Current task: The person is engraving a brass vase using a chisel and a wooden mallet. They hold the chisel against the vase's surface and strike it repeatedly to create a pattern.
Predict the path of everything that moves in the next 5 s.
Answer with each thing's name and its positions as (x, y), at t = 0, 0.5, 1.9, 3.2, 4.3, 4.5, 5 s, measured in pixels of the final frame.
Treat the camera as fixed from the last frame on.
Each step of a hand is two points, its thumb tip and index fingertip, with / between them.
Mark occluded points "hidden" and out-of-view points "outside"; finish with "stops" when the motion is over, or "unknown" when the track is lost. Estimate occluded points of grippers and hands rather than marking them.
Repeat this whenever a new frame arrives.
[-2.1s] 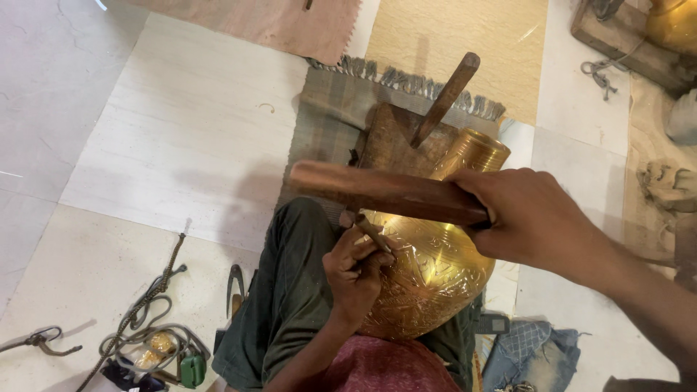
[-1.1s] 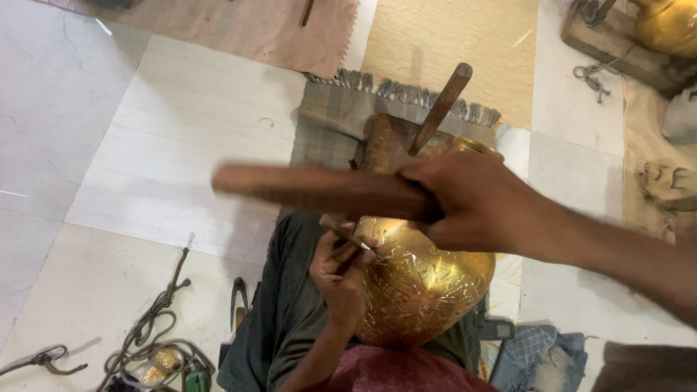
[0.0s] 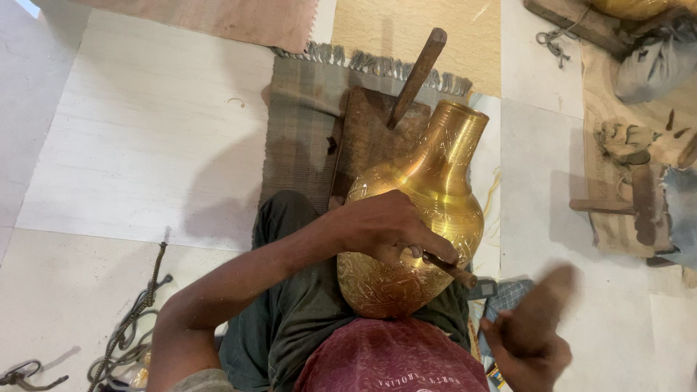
wooden mallet stick: (539, 310) (584, 354) (542, 318) (614, 321) (538, 265) (546, 268) (477, 248)
metal chisel: (448, 268) (451, 271) (446, 263) (444, 256) (442, 249) (440, 243) (436, 241)
left hand: (413, 254)/(456, 260) (404, 249)/(451, 260) (412, 259)/(453, 253) (411, 268)/(445, 247) (400, 255)/(442, 235) (405, 264)/(435, 229) (411, 261)/(425, 234)
right hand: (492, 317)/(506, 316) (505, 320)/(518, 321) (503, 309)/(508, 316) (515, 291)/(528, 292) (519, 291)/(525, 268) (522, 284)/(529, 267) (524, 278)/(529, 257)

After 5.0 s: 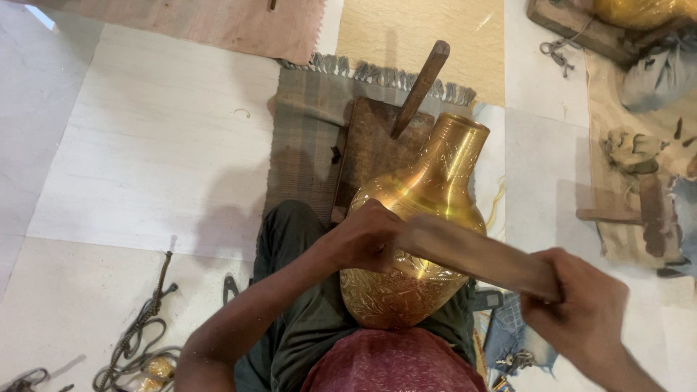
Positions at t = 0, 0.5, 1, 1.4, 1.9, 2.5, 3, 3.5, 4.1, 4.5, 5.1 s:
wooden mallet stick: (481, 258) (571, 235) (620, 213) (484, 219) (520, 177) (443, 210) (428, 196) (426, 173) (414, 164) (394, 162) (405, 133)
metal chisel: (439, 251) (435, 249) (383, 212) (418, 232) (425, 235) (411, 234) (407, 229) (409, 226) (405, 221) (405, 223) (405, 217)
left hand: (414, 271)/(429, 244) (394, 250)/(429, 232) (389, 225)/(384, 202) (392, 238)/(415, 222) (390, 237)/(420, 226) (392, 239)/(418, 222) (394, 243)/(407, 215) (391, 235)/(408, 221) (387, 239)/(400, 213) (386, 241)/(401, 221) (393, 232)/(402, 210)
right hand: (529, 289)/(534, 267) (514, 266)/(524, 260) (518, 253)/(523, 227) (496, 308)/(494, 260) (515, 260)/(534, 231) (524, 272)/(519, 241) (527, 268)/(515, 241) (518, 252)/(519, 228) (518, 238)/(509, 215) (502, 239)/(490, 213) (491, 213)/(488, 194)

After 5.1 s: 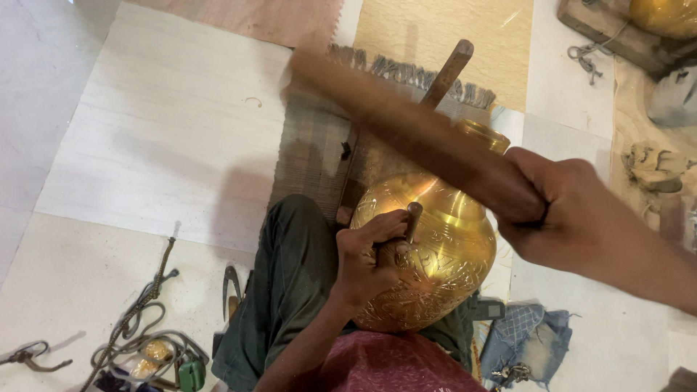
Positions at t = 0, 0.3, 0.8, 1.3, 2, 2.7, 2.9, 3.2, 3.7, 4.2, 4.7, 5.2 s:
wooden mallet stick: (419, 136) (416, 200) (411, 185) (404, 196) (386, 184) (364, 148) (375, 177) (371, 165) (386, 203) (383, 184) (339, 167) (380, 208)
metal chisel: (412, 222) (408, 234) (406, 223) (403, 230) (398, 224) (397, 222) (399, 223) (397, 227) (397, 236) (381, 231) (382, 234) (390, 245)
left hand: (398, 236)/(409, 214) (396, 234)/(408, 220) (393, 231)/(404, 213) (393, 230)/(401, 219) (387, 236)/(392, 213) (393, 237)/(395, 216) (390, 234)/(396, 208) (392, 236)/(394, 215) (390, 241)/(394, 227) (387, 239)/(378, 213) (388, 241)/(385, 214) (385, 241)/(385, 230)
right hand: (501, 227)/(501, 207) (539, 241)/(519, 211) (519, 230)/(509, 210) (532, 220)/(512, 195) (517, 213)/(505, 195) (488, 212)/(472, 182) (508, 208)/(496, 189) (489, 213)/(480, 193) (507, 220)/(478, 193) (483, 204)/(478, 182) (459, 201)/(454, 177) (479, 199)/(472, 180)

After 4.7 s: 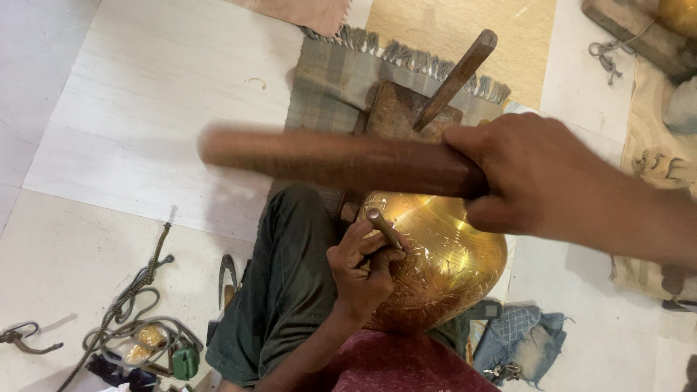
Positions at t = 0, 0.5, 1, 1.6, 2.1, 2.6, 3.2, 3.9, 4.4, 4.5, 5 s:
wooden mallet stick: (346, 162) (386, 206) (357, 197) (362, 205) (320, 179) (361, 217) (300, 191) (337, 136) (499, 294) (506, 296) (467, 246)
metal chisel: (387, 232) (394, 244) (388, 238) (384, 239) (379, 240) (387, 246) (374, 240) (326, 225) (420, 223) (429, 227) (428, 231)
engraved brass vase: (437, 241) (439, 241) (439, 241) (439, 241) (438, 243) (441, 244) (439, 244) (432, 241) (428, 238) (426, 236) (419, 232)
left hand: (392, 239)/(391, 213) (389, 240)/(390, 230) (383, 241)/(383, 219) (384, 241)/(383, 221) (388, 248)/(386, 232) (385, 248)/(388, 241) (382, 251)/(373, 229) (349, 233)/(327, 217) (430, 253)/(428, 214) (424, 249)/(442, 212) (411, 239)/(431, 231)
right hand: (472, 206)/(468, 180) (492, 204)/(486, 184) (482, 200)/(472, 182) (480, 198)/(477, 186) (454, 201)/(444, 185) (466, 201)/(459, 189) (419, 198)/(411, 183) (460, 206)/(455, 181) (465, 327)/(464, 313) (463, 329)/(465, 313) (464, 298)/(487, 265)

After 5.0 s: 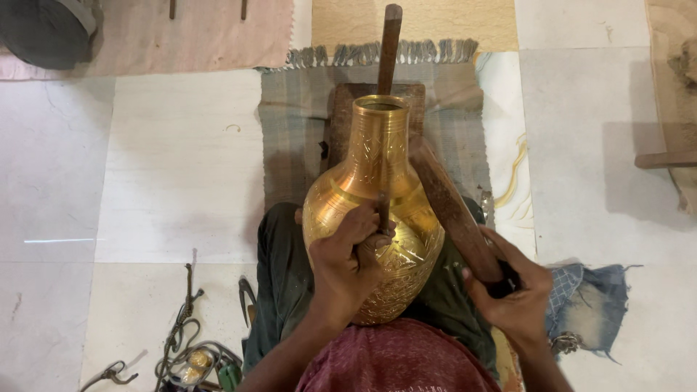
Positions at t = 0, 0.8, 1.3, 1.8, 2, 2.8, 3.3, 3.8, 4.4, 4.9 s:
wooden mallet stick: (457, 218) (449, 145) (429, 194) (490, 165) (482, 176) (419, 206) (474, 147) (414, 207) (428, 173) (401, 192)
metal chisel: (383, 215) (384, 222) (383, 225) (402, 217) (400, 215) (384, 239) (391, 217) (385, 237) (389, 221) (385, 230)
left hand: (371, 226)/(383, 214) (363, 244)/(378, 209) (363, 231)/(377, 213) (372, 236)/(396, 200) (374, 237)/(393, 201) (368, 244)/(381, 221) (370, 237)/(380, 210) (368, 245)/(379, 227) (367, 240)/(376, 210) (372, 245)/(375, 225)
right hand: (468, 272)/(482, 232) (517, 214)/(496, 133) (518, 232)/(473, 175) (516, 237)/(524, 176) (547, 232)/(533, 172) (522, 217)/(463, 192) (525, 213)/(477, 171) (512, 223)/(469, 199) (507, 210)/(480, 158) (498, 225)/(459, 181)

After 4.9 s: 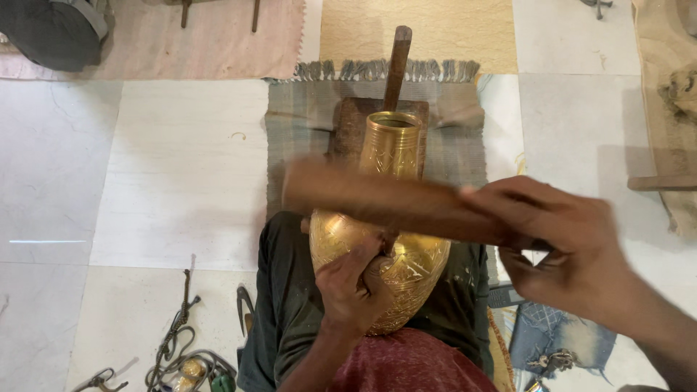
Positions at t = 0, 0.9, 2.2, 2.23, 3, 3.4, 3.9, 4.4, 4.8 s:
wooden mallet stick: (408, 205) (420, 204) (392, 227) (400, 224) (488, 184) (446, 219) (429, 208) (433, 225) (462, 191)
metal chisel: (388, 242) (357, 237) (381, 252) (381, 249) (397, 232) (394, 238) (394, 235) (390, 245) (393, 235)
left hand: (375, 256)/(379, 237) (369, 246)/(366, 238) (373, 249)/(378, 233) (372, 249)/(378, 232) (373, 242)/(391, 220) (372, 242)/(388, 229) (378, 246)/(390, 228) (376, 241)/(391, 226) (383, 246)/(386, 226)
right hand: (502, 240)/(466, 196) (495, 251)/(469, 200) (492, 252)/(429, 210) (488, 254)/(429, 212) (511, 255)/(522, 192) (526, 247)/(473, 208) (523, 235)/(477, 199) (519, 247)/(475, 219) (506, 245)/(494, 174)

